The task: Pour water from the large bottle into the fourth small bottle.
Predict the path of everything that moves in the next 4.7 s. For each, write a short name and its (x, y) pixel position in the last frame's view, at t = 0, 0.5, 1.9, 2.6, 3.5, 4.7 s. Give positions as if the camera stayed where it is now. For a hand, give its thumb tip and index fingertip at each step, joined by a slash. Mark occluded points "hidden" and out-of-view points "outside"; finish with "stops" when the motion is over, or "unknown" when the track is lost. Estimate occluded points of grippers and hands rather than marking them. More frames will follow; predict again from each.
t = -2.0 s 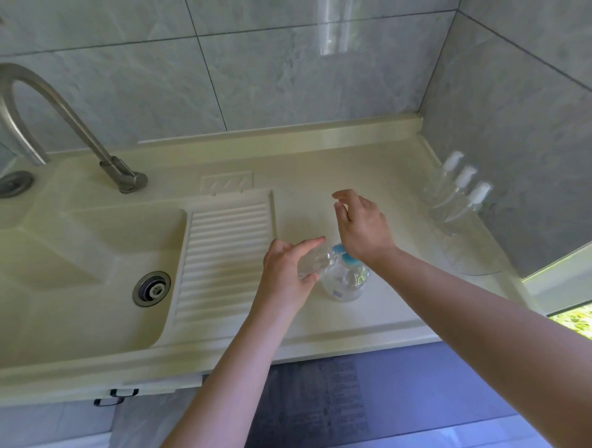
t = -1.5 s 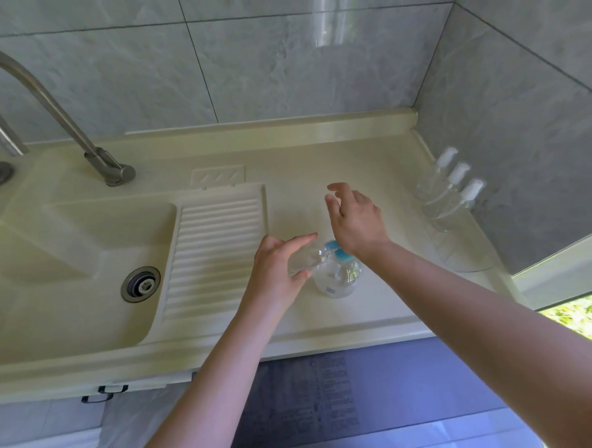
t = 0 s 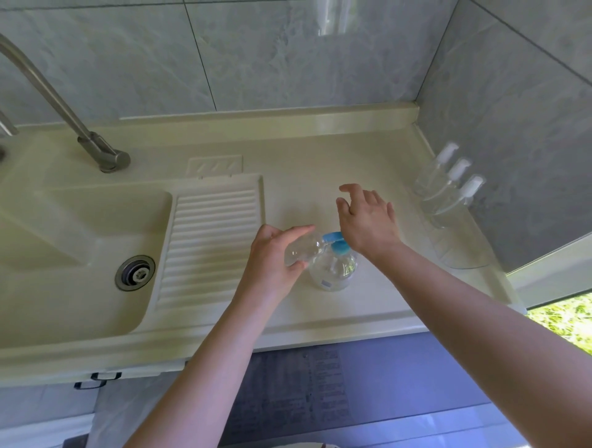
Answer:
left hand: (306, 258)/(313, 220) (306, 258)/(312, 220) (306, 261)/(314, 223) (306, 261)/(314, 222) (305, 263)/(292, 241) (306, 264)/(294, 241)
right hand: (345, 198)/(343, 190) (343, 200)/(343, 189) (330, 203)/(339, 188) (338, 203)/(338, 178) (345, 203)/(338, 181) (350, 209)/(334, 191)

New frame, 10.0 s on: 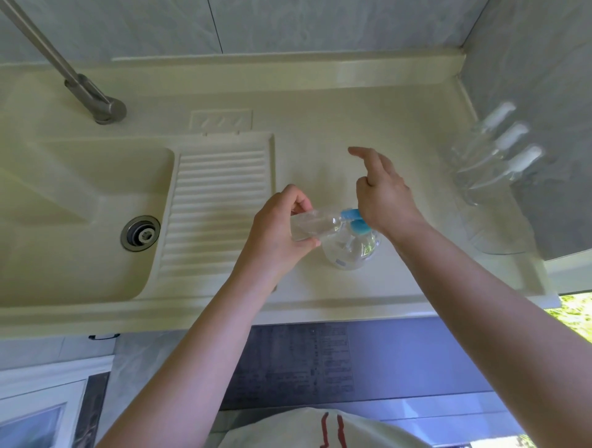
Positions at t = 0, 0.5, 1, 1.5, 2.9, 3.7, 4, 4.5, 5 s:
right hand: (369, 182)/(351, 149) (369, 181)/(354, 144) (369, 177)/(356, 142) (368, 176)/(359, 144) (365, 173)/(369, 135) stops

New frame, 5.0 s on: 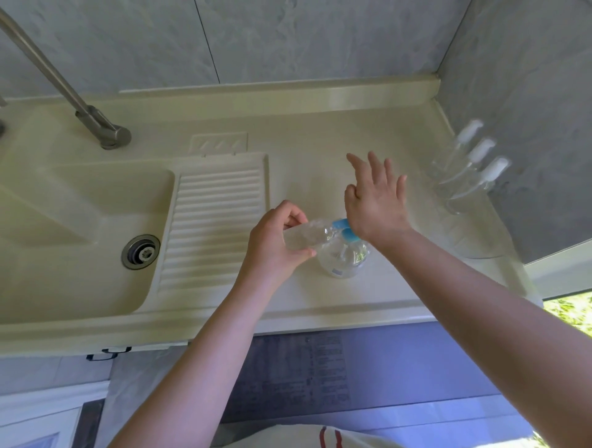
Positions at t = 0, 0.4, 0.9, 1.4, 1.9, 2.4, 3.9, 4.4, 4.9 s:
right hand: (354, 186)/(354, 154) (351, 187)/(351, 158) (357, 182)/(362, 154) (355, 174)/(361, 135) (351, 172)/(353, 134) (356, 172)/(353, 134) (360, 185)/(346, 146) (362, 184)/(353, 151) (358, 182)/(354, 147)

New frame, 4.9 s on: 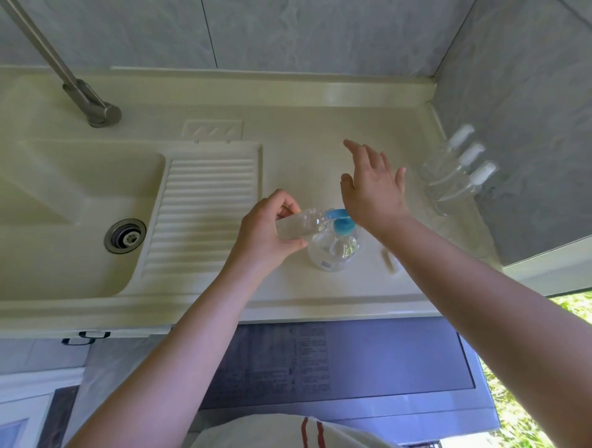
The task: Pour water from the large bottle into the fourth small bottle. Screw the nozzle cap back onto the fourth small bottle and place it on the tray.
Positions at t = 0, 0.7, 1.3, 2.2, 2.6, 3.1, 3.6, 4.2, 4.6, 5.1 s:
small clear plastic bottle: (299, 224) (299, 227) (299, 226) (299, 225) (298, 225) (298, 226) (299, 227) (301, 228) (305, 235) (298, 247)
left hand: (307, 243)/(296, 217) (307, 245)/(295, 219) (308, 243)/(298, 217) (308, 243)/(298, 215) (308, 243)/(299, 216) (309, 244)/(300, 216) (310, 245)/(299, 217) (313, 247)/(301, 220) (322, 254)/(303, 231) (311, 259)/(290, 240)
right hand: (352, 176)/(350, 141) (355, 186)/(343, 154) (353, 177)/(352, 145) (352, 173)/(347, 144) (353, 172)/(353, 145) (348, 168)/(355, 139) (346, 173)/(344, 151) (347, 175)/(346, 162) (361, 170)/(354, 157) (403, 242)/(410, 222)

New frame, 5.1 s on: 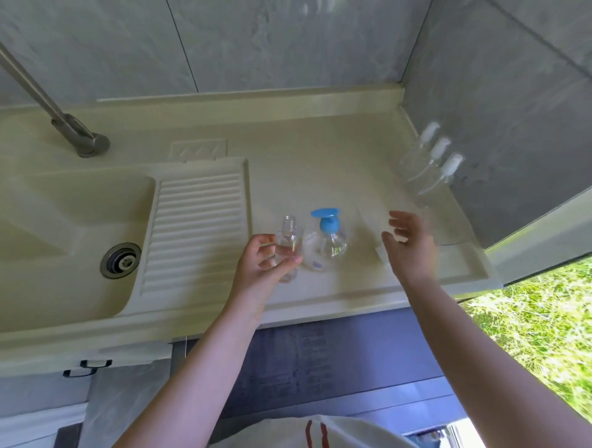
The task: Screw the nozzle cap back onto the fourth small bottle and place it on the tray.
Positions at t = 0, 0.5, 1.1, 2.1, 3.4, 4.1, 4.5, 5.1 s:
small clear plastic bottle: (288, 249) (284, 256) (285, 265) (278, 266) (298, 260) (299, 260) (300, 258) (316, 259)
white spray nozzle cap with tube: (382, 253) (382, 252) (387, 215) (400, 177) (320, 225) (321, 236) (324, 221) (344, 223)
left hand: (301, 259)/(280, 244) (298, 266)/(280, 246) (303, 277)/(281, 252) (291, 277)/(271, 258) (319, 271)/(296, 243) (317, 265)/(298, 242) (322, 261)/(302, 242) (333, 265)/(315, 244)
right hand: (387, 235)/(390, 216) (380, 259)/(381, 242) (379, 205)/(383, 193) (378, 139)/(373, 171) (291, 223)/(314, 193) (310, 184)/(320, 122) (314, 208)/(336, 109) (327, 217)/(341, 139)

